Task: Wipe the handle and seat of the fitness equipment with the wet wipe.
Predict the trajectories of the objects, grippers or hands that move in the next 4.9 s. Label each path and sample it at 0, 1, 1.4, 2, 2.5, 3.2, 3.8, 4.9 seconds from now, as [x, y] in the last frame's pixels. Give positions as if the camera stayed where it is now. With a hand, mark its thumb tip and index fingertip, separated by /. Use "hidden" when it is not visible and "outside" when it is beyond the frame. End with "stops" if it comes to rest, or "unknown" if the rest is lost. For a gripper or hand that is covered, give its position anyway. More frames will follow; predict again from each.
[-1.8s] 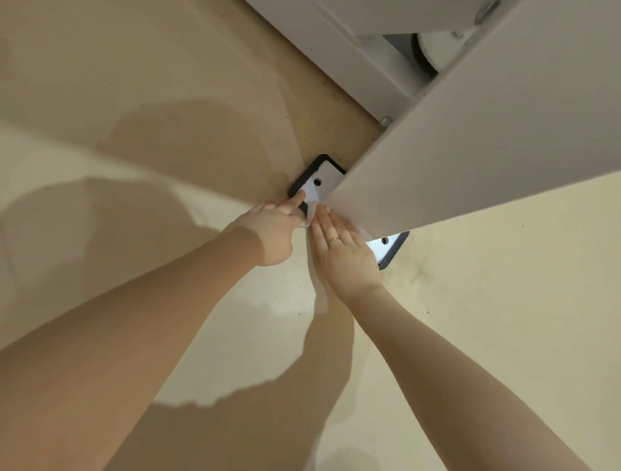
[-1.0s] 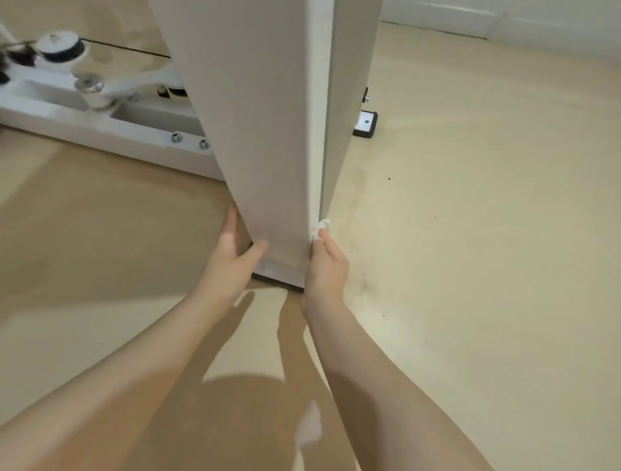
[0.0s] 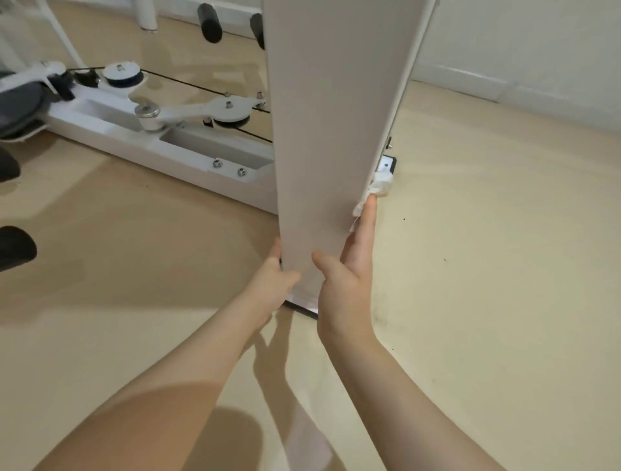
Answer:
white wet wipe: [376, 188] [393, 138] [217, 92] [277, 257] [286, 213] [292, 130] outside outside
left hand: [304, 270]/[301, 230] [266, 119]/[276, 29] [210, 197]/[212, 154] [255, 284]/[264, 264] [283, 291]/[288, 264] [284, 244]/[280, 204] [266, 120]/[282, 54] outside
right hand: [317, 257]/[368, 190] [379, 176]/[380, 187] [251, 67]/[234, 71] [287, 281]/[280, 255] [303, 231]/[297, 207] [300, 178]/[296, 156] [287, 15]/[292, 38] unknown

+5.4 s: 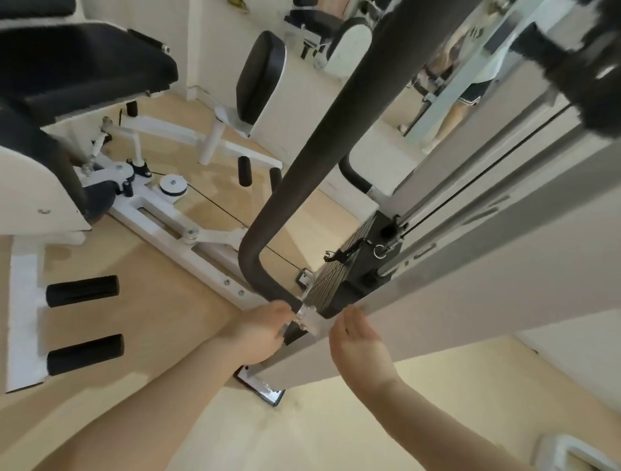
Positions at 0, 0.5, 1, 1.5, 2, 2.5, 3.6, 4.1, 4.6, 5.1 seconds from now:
white wet wipe: hidden hidden hidden outside outside outside [543, 326] [432, 399] outside hidden
left hand: [282, 325]/[299, 309] [475, 247]/[532, 201] outside outside [543, 238]/[547, 204] [489, 266]/[484, 248] [431, 335]/[412, 273] [432, 375]/[441, 400] outside unknown
right hand: [372, 355]/[366, 333] [609, 195]/[599, 159] outside outside outside outside [545, 335]/[556, 324] [430, 388]/[435, 390] [260, 469]/[247, 467] unknown

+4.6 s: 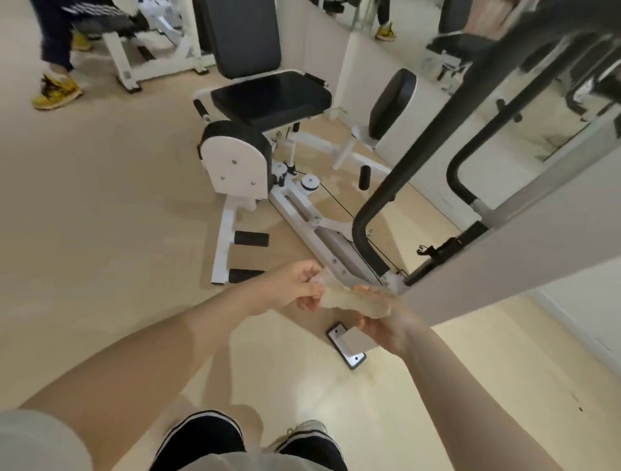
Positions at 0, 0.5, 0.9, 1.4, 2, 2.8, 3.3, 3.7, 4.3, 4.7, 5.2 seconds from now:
white wet wipe: [349, 296] outside outside outside outside outside outside outside hidden hidden hidden
left hand: [325, 286]/[327, 286] outside outside outside outside outside outside outside outside outside outside
right hand: [352, 293]/[347, 289] outside outside outside outside outside outside outside outside outside outside

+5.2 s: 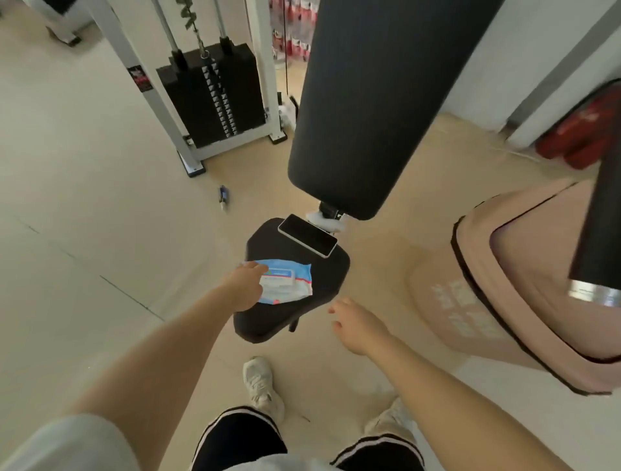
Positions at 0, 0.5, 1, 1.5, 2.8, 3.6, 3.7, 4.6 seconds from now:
blue and white wet wipe pack: [282, 282] [276, 280] [273, 282] [274, 283] [234, 289] hidden hidden hidden
white wet wipe: hidden hidden hidden [277, 269] [234, 305] outside outside hidden
left hand: [256, 282]/[264, 263] [261, 283]/[262, 258] [259, 277]/[264, 258] [257, 277]/[269, 265] [229, 281]/[229, 286] outside unknown
right hand: [334, 314]/[328, 305] [271, 287]/[272, 267] [280, 251]/[287, 254] [281, 263]/[283, 265] [214, 293]/[222, 293] outside unknown

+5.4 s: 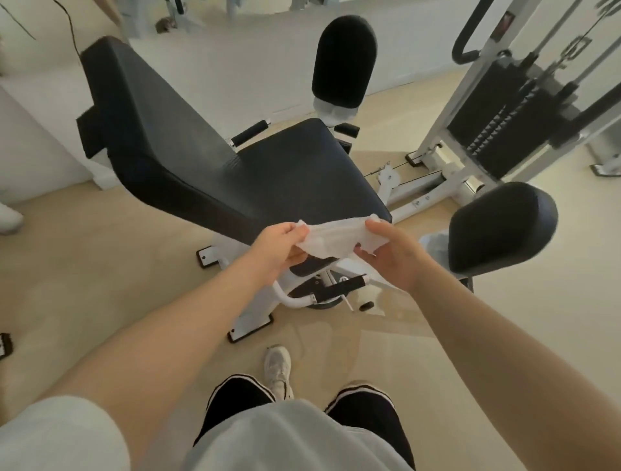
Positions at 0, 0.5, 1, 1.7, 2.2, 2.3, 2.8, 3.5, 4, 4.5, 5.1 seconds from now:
white wet wipe: [340, 237] [329, 174] [306, 163] [271, 170] [265, 164] [268, 164] [274, 165] [303, 166] [321, 154] [313, 126] [317, 153]
left hand: [307, 227]/[314, 233] [317, 168]/[331, 176] [304, 208]/[287, 196] [278, 211]/[264, 182] [281, 215]/[262, 185] [281, 213]/[263, 185] [283, 211]/[263, 183] [305, 183]/[272, 163] [318, 188]/[287, 164] [318, 189]/[288, 165] [307, 210]/[283, 181]
right hand: [359, 224]/[357, 219] [321, 168]/[324, 166] [318, 166]/[307, 163] [268, 184]/[254, 174] [262, 176]/[248, 166] [268, 176]/[253, 167] [272, 179]/[258, 168] [311, 174]/[302, 173] [321, 163]/[313, 161] [315, 137]/[308, 127] [317, 167]/[307, 155]

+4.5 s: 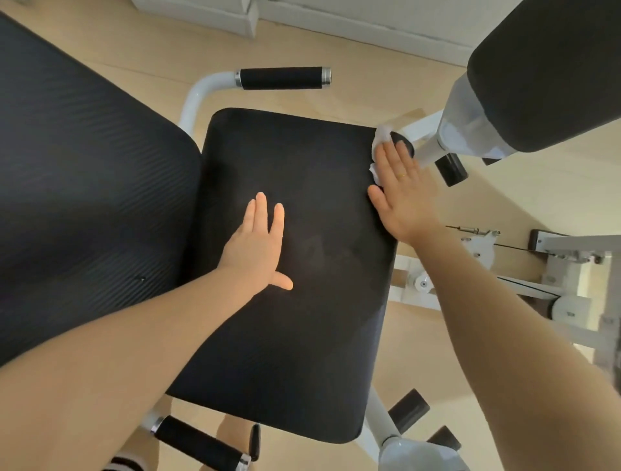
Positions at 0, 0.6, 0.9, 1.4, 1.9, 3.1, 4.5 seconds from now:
white wet wipe: [384, 155] [345, 217] [286, 290] [297, 203] [226, 257] [242, 363] [251, 356]
left hand: [294, 280]/[280, 199] [241, 308]/[236, 231] [196, 323]/[200, 257] [186, 321]/[203, 275] [181, 315]/[191, 288] [177, 383]/[213, 340] [144, 409]/[161, 359]
right hand: [368, 183]/[378, 147] [320, 244]/[328, 203] [271, 327]/[274, 288] [264, 226]/[280, 183] [209, 293]/[204, 249] [215, 401]/[235, 360] [208, 387]/[241, 342]

